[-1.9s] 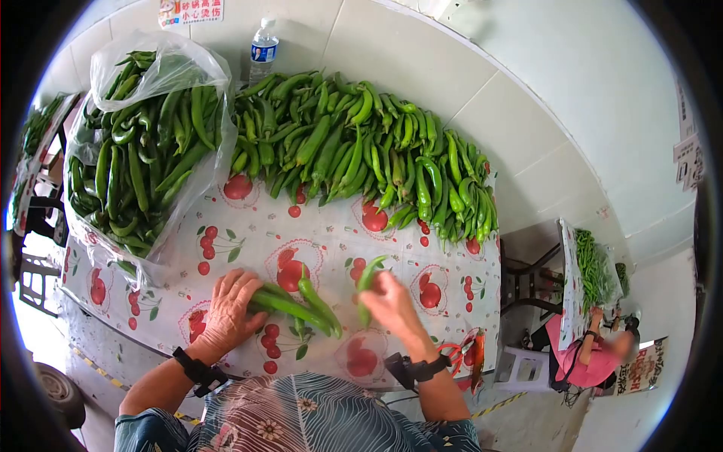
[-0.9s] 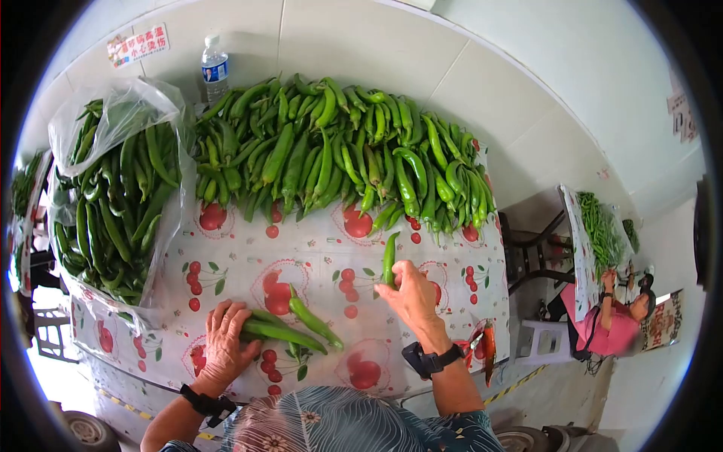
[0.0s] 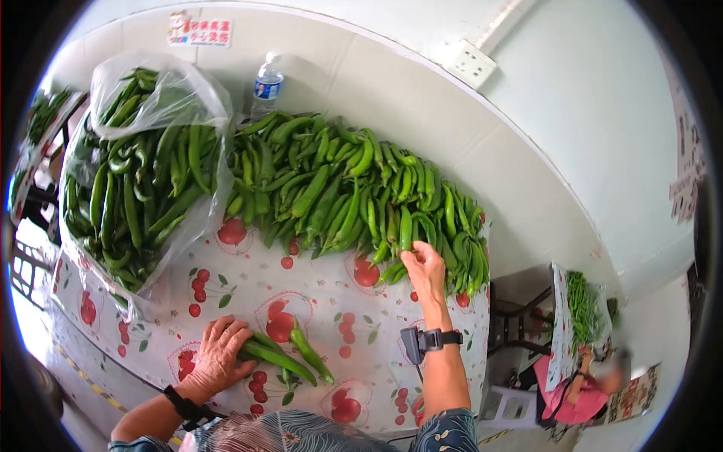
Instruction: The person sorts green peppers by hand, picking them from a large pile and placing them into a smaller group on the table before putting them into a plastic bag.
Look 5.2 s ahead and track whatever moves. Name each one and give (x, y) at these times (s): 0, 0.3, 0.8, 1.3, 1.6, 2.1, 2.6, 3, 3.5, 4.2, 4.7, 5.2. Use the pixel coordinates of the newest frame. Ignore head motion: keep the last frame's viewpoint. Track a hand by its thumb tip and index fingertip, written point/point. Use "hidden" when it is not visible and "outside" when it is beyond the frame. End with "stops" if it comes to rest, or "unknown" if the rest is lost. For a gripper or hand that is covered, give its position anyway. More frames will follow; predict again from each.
light green pepper: (311, 353) (311, 353) (311, 353) (311, 353) (331, 346) (340, 314) (335, 200) (343, 205) stops
long green pepper: (279, 359) (279, 359) (279, 359) (279, 359) (279, 359) (279, 359) (279, 359) (279, 359) (279, 359) (302, 313) (323, 301) (360, 338)
left hand: (251, 365)/(249, 334) (251, 365)/(249, 334) (250, 363)/(251, 333) (250, 361)/(251, 334) (258, 366)/(264, 338) (316, 343)/(316, 326) (339, 226)/(326, 225) (341, 227)/(328, 212) (299, 313)/(311, 277) (287, 348)/(283, 317) (338, 360)/(326, 348) (359, 386)/(352, 359)
right hand: (404, 253)/(412, 245) (401, 240)/(411, 237) (336, 387)/(341, 366) (334, 391)/(343, 370) (353, 371)/(354, 361) (388, 375)/(390, 365) (372, 400)/(379, 391) (376, 397)/(380, 390) (375, 396)/(377, 390) (376, 395)/(377, 389) (358, 400)/(366, 387) (352, 387)/(356, 354)

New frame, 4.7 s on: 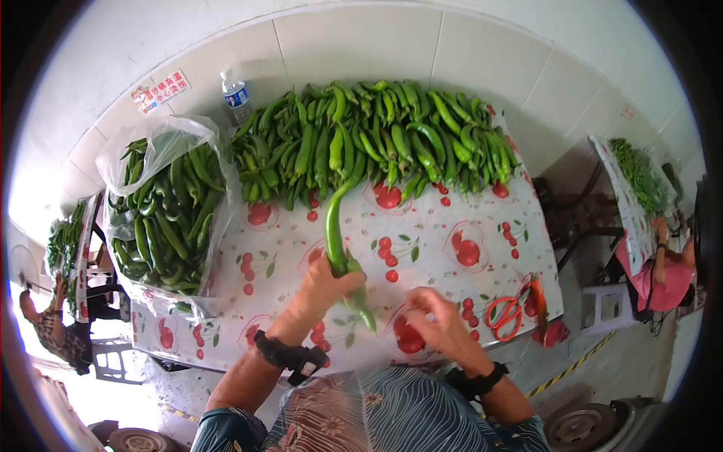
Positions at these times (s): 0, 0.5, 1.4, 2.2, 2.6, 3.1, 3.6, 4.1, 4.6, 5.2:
long green pepper: (334, 226) (380, 246) (272, 238) (279, 227) (330, 192) (352, 146) (357, 143) (357, 150) stops
curved green pepper: (358, 296) (358, 296) (358, 296) (358, 296) (358, 296) (358, 296) (358, 296) (358, 296) (360, 300) (398, 247)
short hooked green pepper: hidden hidden (390, 131) (378, 140) stops
left hand: (365, 275)/(355, 270) (387, 291)/(381, 271) (289, 263)/(287, 267) (302, 250)/(305, 255) (328, 250)/(324, 229) (301, 272)/(299, 251) stops
right hand: (408, 318)/(413, 302) (383, 297)/(380, 263) (402, 143)/(407, 142) (343, 230)/(342, 219) (343, 227)/(349, 204) (347, 170)/(357, 152) (358, 169)/(368, 159) (359, 302)/(363, 284) (377, 291)/(370, 280) (393, 275)/(400, 258)

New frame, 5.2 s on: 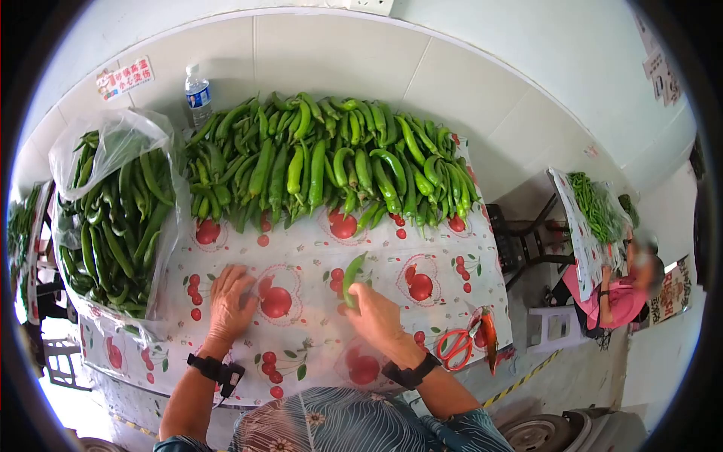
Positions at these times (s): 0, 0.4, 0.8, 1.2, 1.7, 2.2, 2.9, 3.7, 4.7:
curved green pepper: (351, 279) (405, 220) (439, 178) (414, 169) hidden hidden hidden hidden hidden
small thin green pepper: hidden hidden hidden hidden (383, 274) (392, 251) (460, 186) hidden hidden
right hand: (346, 309)/(354, 292) (412, 259)/(415, 243) (440, 205)/(446, 192) (432, 199)/(426, 178) (406, 249)/(401, 234) (384, 279)/(384, 276) (459, 189)/(459, 182) (443, 183)/(450, 171) (387, 289)/(381, 272)

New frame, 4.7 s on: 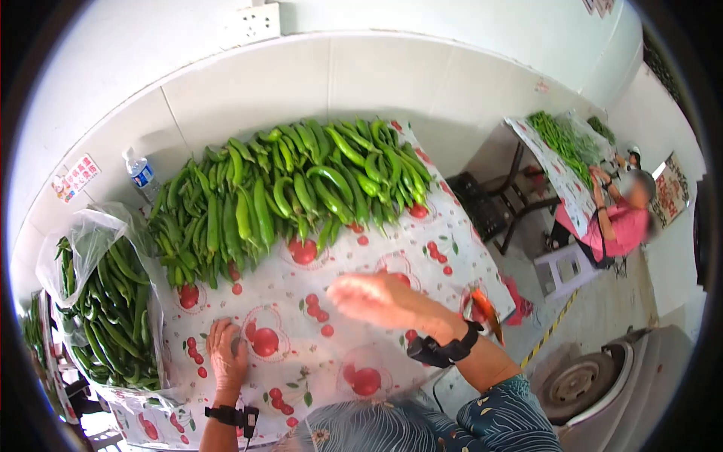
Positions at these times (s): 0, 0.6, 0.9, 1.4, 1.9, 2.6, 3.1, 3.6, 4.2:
orange-red pepper: (486, 310) (486, 306) (483, 300) (488, 287) (489, 290) (482, 270) stops
orange-handled scissors: (454, 329) (454, 329) (454, 329) (454, 329) (454, 329) (459, 326) (477, 314) (472, 318) (472, 318)
left hand: (240, 345)/(235, 331) (240, 343)/(236, 329) (240, 343)/(236, 328) (240, 343)/(236, 328) (238, 342)/(236, 328) (240, 344)/(236, 330) (241, 344)/(237, 330) (225, 341)/(217, 326) (130, 330)/(99, 316)
right hand: (341, 307)/(333, 292) (496, 316)/(503, 303) (487, 320)/(494, 308) (487, 305)/(497, 293) (491, 307)/(501, 297) (469, 321)/(487, 299) (484, 302)/(488, 281) (454, 296)/(451, 284) (407, 339)/(403, 332)

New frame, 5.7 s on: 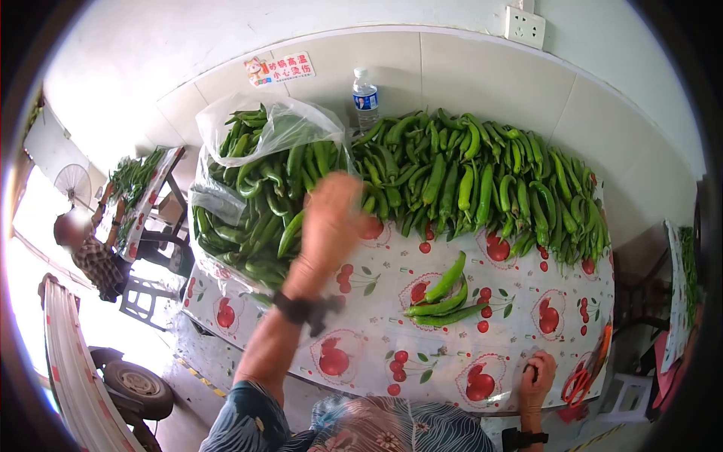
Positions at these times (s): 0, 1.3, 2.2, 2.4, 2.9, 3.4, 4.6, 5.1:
bunch of large dark green peppers: hidden (341, 194) (457, 305) stops
slender bright green pepper: hidden hidden (327, 230) (318, 243) (345, 239) (398, 295) stops
left hand: (361, 213)/(360, 187) (343, 254)/(333, 205) (312, 245)/(317, 213) (305, 241)/(314, 211) (325, 242)/(338, 227) (355, 232)/(356, 203) (392, 296)/(398, 271) (353, 243)/(365, 236)

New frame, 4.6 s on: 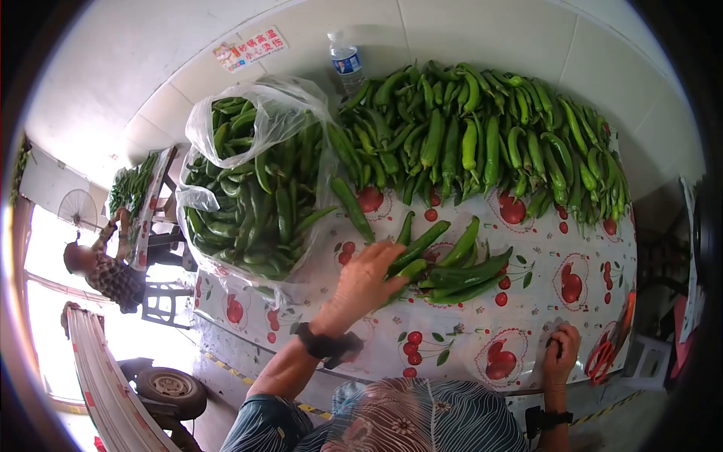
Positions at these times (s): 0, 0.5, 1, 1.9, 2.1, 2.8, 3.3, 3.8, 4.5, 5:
bunch of large dark green peppers: (469, 273) (469, 273) (469, 273) (469, 273) (469, 273) (469, 273) (469, 273) (469, 273) (535, 257) (574, 262)
tapered green pepper: (352, 208) (372, 227) (385, 248) (385, 269) (385, 269) (411, 287) (488, 336) hidden hidden hidden
straight bright green pepper: hidden hidden hidden (432, 261) (432, 261) (449, 265) (533, 318) (550, 336) stops
left hand: (398, 276)/(401, 247) (350, 219)/(363, 210) (370, 254)/(384, 242) (346, 157)/(357, 154) (336, 170)/(348, 167) (420, 267)/(417, 234) (486, 311)/(490, 267) (440, 313)/(447, 276) (439, 326)/(439, 288) (440, 324)/(440, 288)
right hand: (556, 343)/(557, 338) (557, 343)/(557, 338) (558, 342)/(558, 338) (557, 342)/(558, 337) (558, 342)/(557, 337) (557, 342)/(558, 336) (556, 343)/(558, 338) (551, 343)/(557, 336) (531, 309)/(533, 290) (577, 299)/(603, 265)

